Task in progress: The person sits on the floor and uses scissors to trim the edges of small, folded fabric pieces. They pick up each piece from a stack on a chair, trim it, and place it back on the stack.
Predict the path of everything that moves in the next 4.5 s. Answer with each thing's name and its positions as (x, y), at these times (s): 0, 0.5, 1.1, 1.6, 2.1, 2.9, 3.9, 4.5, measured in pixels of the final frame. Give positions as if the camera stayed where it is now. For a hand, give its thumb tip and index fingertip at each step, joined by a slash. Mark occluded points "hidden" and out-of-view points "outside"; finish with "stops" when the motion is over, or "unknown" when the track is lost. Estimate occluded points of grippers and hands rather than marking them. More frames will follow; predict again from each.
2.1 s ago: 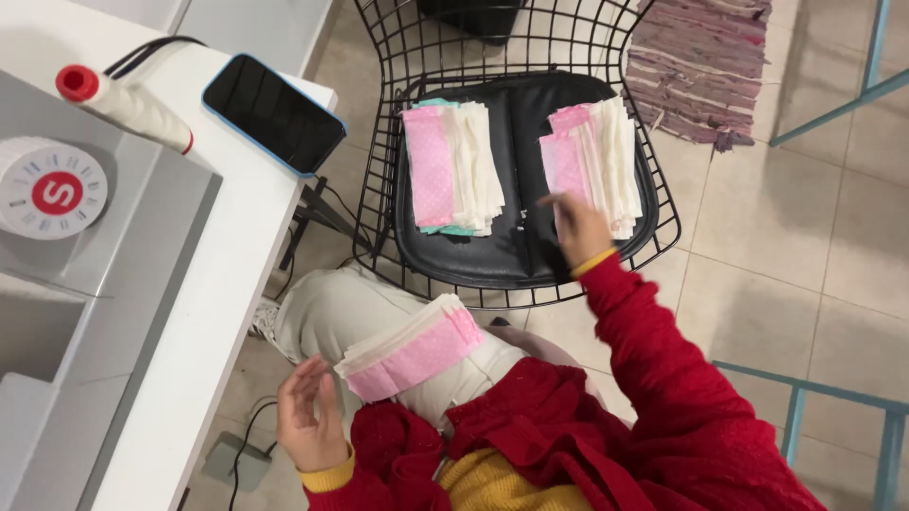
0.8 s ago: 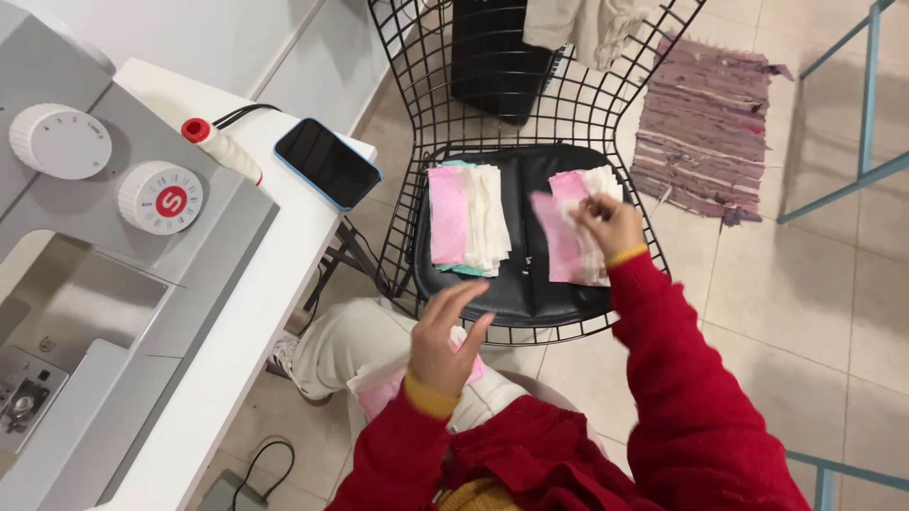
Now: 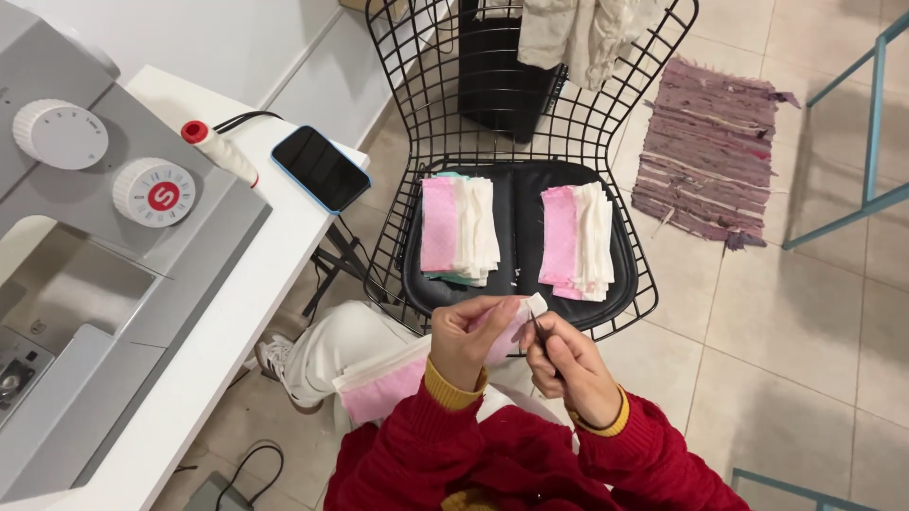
small dark thread snips: (541, 335) (531, 338) (532, 331) (533, 330) (585, 336) (543, 326) (542, 341) (541, 338)
pink and white fabric piece: (514, 324) (504, 327) (492, 332) (493, 335) (493, 337) (521, 355) (513, 305) (520, 306)
left hand: (510, 306)/(519, 300) (504, 311)/(516, 309) (510, 321)/(516, 311) (513, 324)/(518, 313) (495, 321)/(503, 313) (507, 338)/(496, 310) (503, 337)/(499, 322) (510, 338)/(482, 338)
right hand: (554, 336)/(528, 345) (546, 333)/(517, 344) (546, 327)/(523, 345) (548, 326)/(537, 354) (542, 353)/(560, 316) (516, 355)/(513, 302) (522, 354)/(537, 337) (525, 345)/(530, 341)

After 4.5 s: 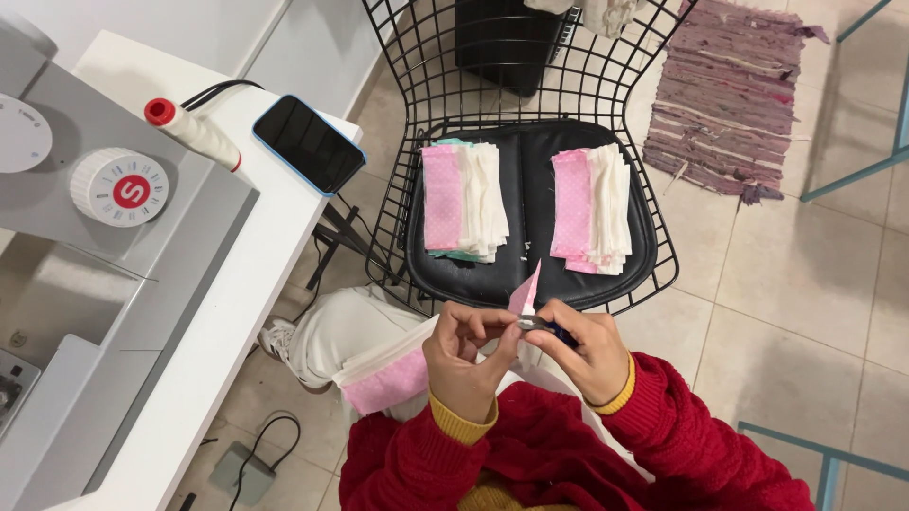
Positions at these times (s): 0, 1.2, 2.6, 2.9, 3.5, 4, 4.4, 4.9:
small dark thread snips: (548, 328) (550, 335) (550, 336) (469, 332) (615, 151) (617, 141) (611, 224) (556, 312)
pink and white fabric piece: (524, 301) (527, 303) (442, 404) (376, 361) (373, 385) stops
pink and white fabric piece: (579, 206) (579, 206) (579, 206) (579, 206) (575, 194) (580, 198) (568, 235) (523, 291)
left hand: (514, 330)/(485, 331) (509, 329)/(474, 333) (460, 401)/(454, 384) (364, 380)/(347, 365) (354, 355)/(336, 343) (384, 343)/(372, 327) (538, 256)/(533, 214) (513, 270)/(522, 269)
right hand: (530, 335)/(536, 330) (534, 342)/(541, 341) (523, 343)/(528, 330) (462, 334)/(462, 319) (600, 154)/(616, 148) (598, 144)/(613, 140) (576, 223)/(585, 224) (543, 312)/(548, 290)

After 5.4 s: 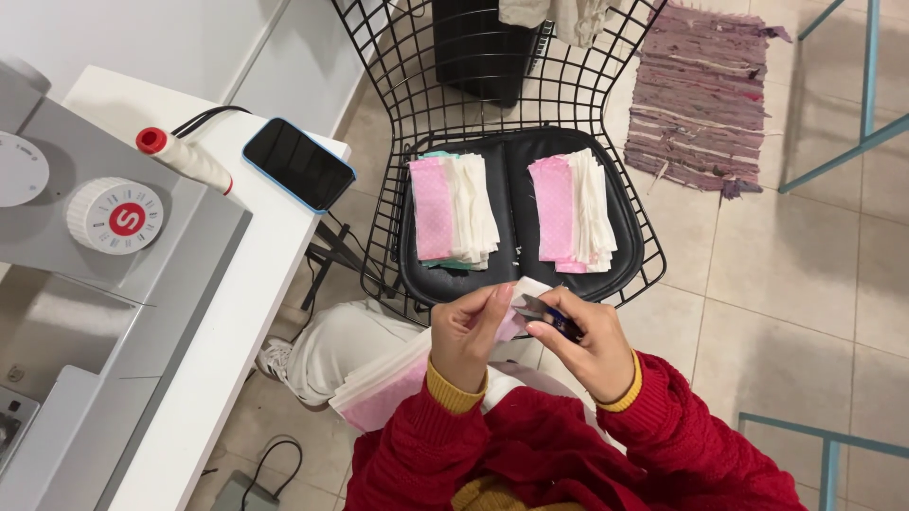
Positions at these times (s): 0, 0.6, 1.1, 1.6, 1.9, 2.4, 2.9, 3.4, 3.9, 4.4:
small dark thread snips: (547, 315) (546, 321) (542, 322) (543, 326) (544, 325) (545, 325) (564, 305) (575, 297) (601, 273) (543, 322)
pink and white fabric piece: (517, 307) (507, 323) (510, 326) (509, 333) (509, 338) (509, 341) (504, 339) (548, 332) (532, 296) (537, 273)
left hand: (504, 292)/(520, 290) (522, 319)/(521, 298) (527, 321)/(525, 308) (525, 324)/(525, 311) (528, 328)/(529, 314) (530, 329)/(528, 314) (490, 311)/(494, 300) (464, 338)/(458, 294) (512, 308)/(510, 302) (507, 308)/(508, 300)
right hand: (530, 326)/(534, 316) (559, 323)/(546, 347) (558, 321)/(549, 346) (560, 328)/(551, 347) (560, 322)/(554, 346) (563, 319)/(572, 353) (543, 334)/(531, 294) (545, 319)/(557, 308) (567, 294)/(569, 270) (528, 328)/(531, 329)

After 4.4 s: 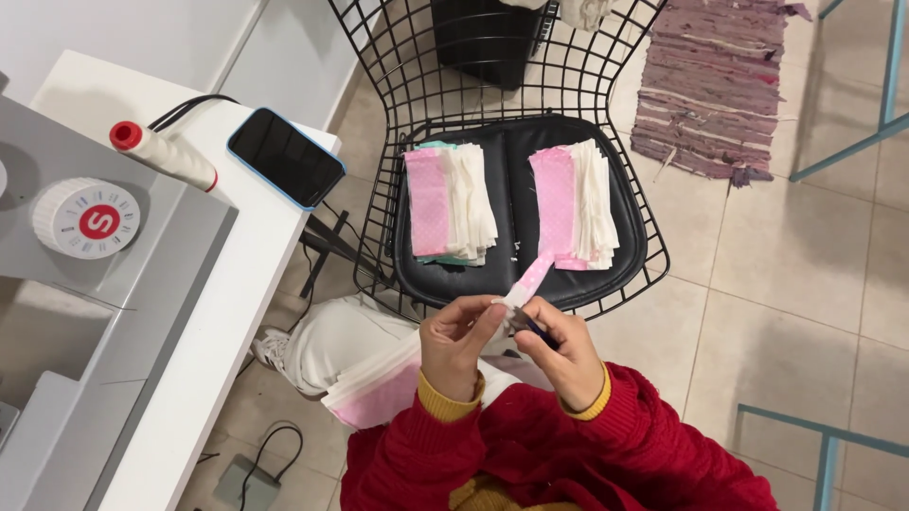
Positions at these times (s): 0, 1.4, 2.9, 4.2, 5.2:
small dark thread snips: (534, 328) (531, 329) (556, 340) (569, 249) (580, 307)
pink and white fabric piece: (523, 290) (523, 312) (484, 375) (387, 388) (387, 388)
pink and white fabric piece: (561, 202) (561, 202) (561, 202) (556, 196) (504, 367)
left hand: (497, 313)/(498, 304) (515, 333)/(514, 322) (493, 342)/(487, 332) (361, 376)/(324, 365) (518, 349)/(517, 327)
right hand: (518, 334)/(521, 335) (548, 327)/(544, 360) (520, 356)/(528, 315) (559, 255)/(565, 240) (549, 319)/(544, 302)

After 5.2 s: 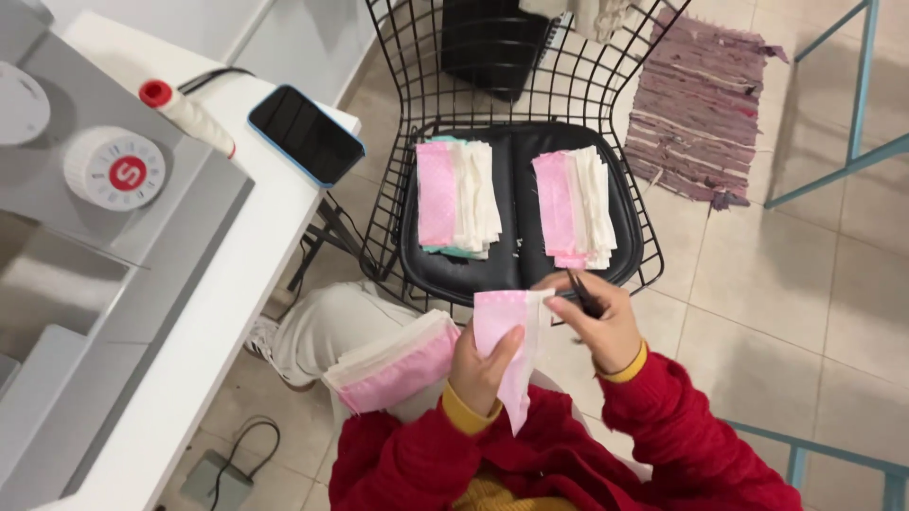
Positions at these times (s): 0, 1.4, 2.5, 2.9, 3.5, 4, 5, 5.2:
small dark thread snips: (582, 294) (551, 335) (540, 357) (543, 357) (582, 332) (541, 365) (548, 368) (537, 363)
pink and white fabric piece: (508, 343) (495, 366) (510, 360) (512, 364) (511, 368) (510, 341) (519, 346) (522, 345)
left hand: (517, 334)/(516, 314) (499, 358)/(496, 351) (509, 366)/(509, 356) (512, 366)/(512, 357) (504, 360)/(503, 350) (499, 350)/(499, 334) (508, 356)/(513, 343) (512, 355)/(516, 339)
right hand: (551, 304)/(547, 288) (545, 335)/(544, 315) (526, 371)/(537, 355) (531, 368)/(543, 357) (560, 335)/(563, 320) (543, 374)/(525, 360) (540, 378)/(529, 358) (537, 372)/(529, 374)

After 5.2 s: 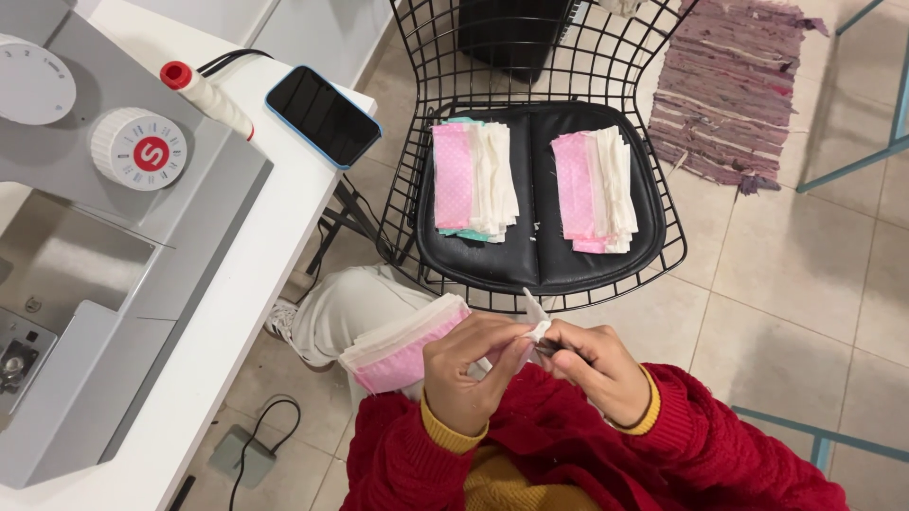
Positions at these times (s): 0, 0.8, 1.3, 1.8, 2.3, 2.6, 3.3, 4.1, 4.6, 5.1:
small dark thread snips: (551, 348) (551, 343) (547, 339) (584, 311) (581, 311) (612, 296) (587, 273) (563, 317) (570, 321) (570, 326)
pink and white fabric piece: (533, 324) (537, 323) (536, 318) (497, 340) (553, 334) (551, 315) (533, 328) (532, 298) (540, 294) (540, 284)
left hand: (525, 339)/(529, 323) (534, 341)/(536, 327) (531, 339)/(536, 323) (421, 314)/(432, 303) (540, 323)/(531, 302) (535, 322)/(529, 307) (528, 319)/(529, 303) (533, 317)/(530, 302) (542, 317)/(541, 302) (531, 315)/(532, 303)
right hand: (551, 357)/(543, 359) (565, 340)/(553, 369) (564, 333)/(564, 367) (554, 345)/(550, 328) (550, 335)/(560, 314) (570, 316)/(569, 309) (564, 291)/(567, 269) (549, 325)/(555, 321) (555, 323)/(561, 325) (558, 337)/(562, 340)

